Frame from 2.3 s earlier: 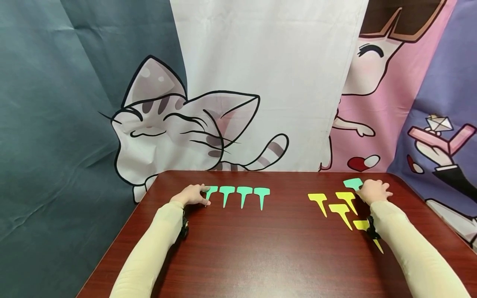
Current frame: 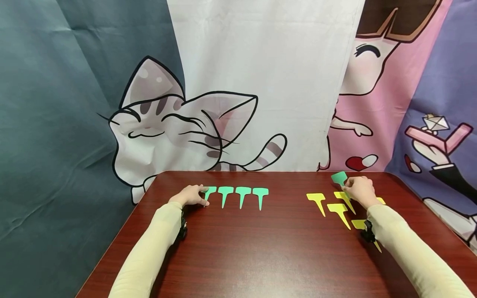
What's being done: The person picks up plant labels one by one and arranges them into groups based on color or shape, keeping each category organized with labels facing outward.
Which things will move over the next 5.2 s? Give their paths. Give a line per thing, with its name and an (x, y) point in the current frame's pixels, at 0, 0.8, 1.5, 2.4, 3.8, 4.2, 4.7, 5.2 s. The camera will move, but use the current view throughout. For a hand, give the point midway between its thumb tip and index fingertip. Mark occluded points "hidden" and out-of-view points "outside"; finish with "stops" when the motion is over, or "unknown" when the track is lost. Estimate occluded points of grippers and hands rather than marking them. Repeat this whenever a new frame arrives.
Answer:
green T-shaped plant label: (341, 180) (328, 178) (312, 182) (292, 187) (280, 193) stops
right hand: (346, 191) (334, 187) (318, 191) (297, 196) (284, 200) stops

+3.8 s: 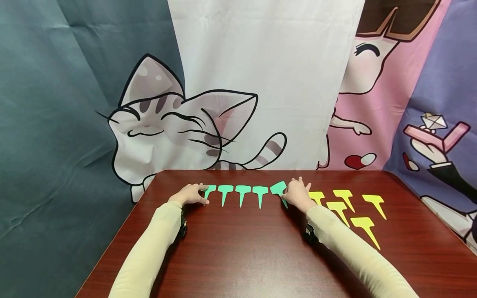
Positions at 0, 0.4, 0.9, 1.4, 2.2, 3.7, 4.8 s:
right hand: (284, 199) (283, 198) (282, 199) (281, 199) (280, 199) (287, 195) (304, 202)

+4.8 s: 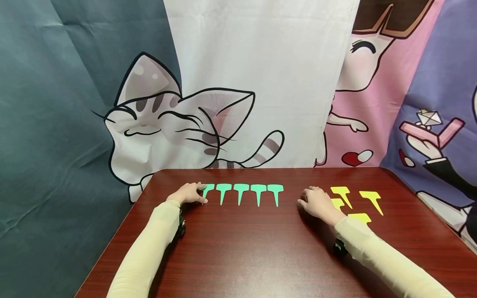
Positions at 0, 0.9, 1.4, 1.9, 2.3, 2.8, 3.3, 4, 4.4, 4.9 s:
yellow T-shaped plant label: (315, 195) (315, 195) (313, 195) (313, 195) (312, 195) (312, 195) (313, 194) (310, 193) (310, 194) (305, 193)
right hand: (302, 200) (314, 202) (318, 204) (319, 203) (319, 200) (319, 200) (320, 202) (315, 203) (313, 202) (309, 202)

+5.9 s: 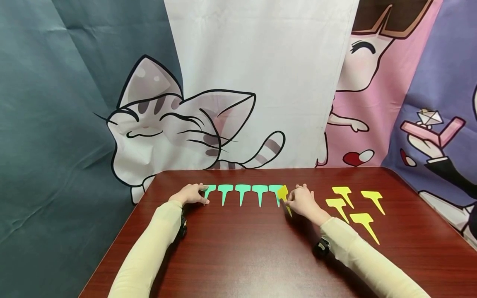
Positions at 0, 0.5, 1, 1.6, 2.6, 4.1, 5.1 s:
yellow T-shaped plant label: (284, 197) (272, 200) (258, 205) (244, 208) (226, 212) (208, 218) (201, 220)
right hand: (289, 206) (276, 209) (261, 214) (246, 218) (230, 221) (209, 224) (203, 225)

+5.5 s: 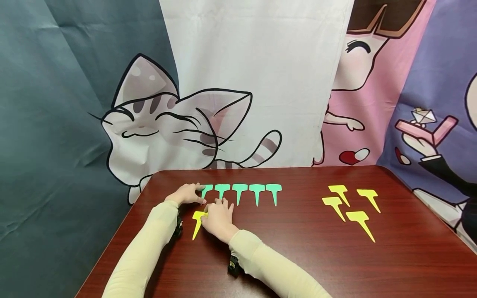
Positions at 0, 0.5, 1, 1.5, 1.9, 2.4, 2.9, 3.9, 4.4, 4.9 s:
left hand: (204, 194) (205, 193) (201, 194) (200, 206) (201, 213) (201, 219) (200, 223) stops
right hand: (202, 216) (218, 209) (240, 200) (258, 198) (271, 197) (290, 197) (309, 198) (340, 209) (339, 213) (341, 208)

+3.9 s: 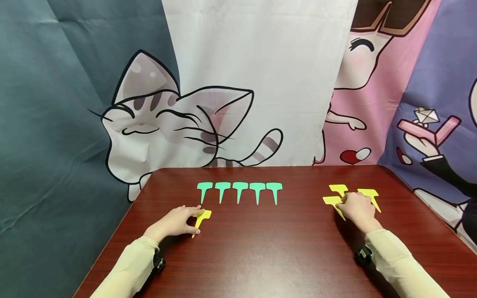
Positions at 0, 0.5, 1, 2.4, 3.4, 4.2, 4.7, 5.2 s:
yellow T-shaped plant label: (334, 203) (334, 203) (335, 203) (333, 201) (328, 199) (312, 196) (301, 195) (290, 197)
right hand: (341, 208) (340, 212) (342, 207) (338, 211) (332, 208) (316, 204) (305, 204) (293, 205)

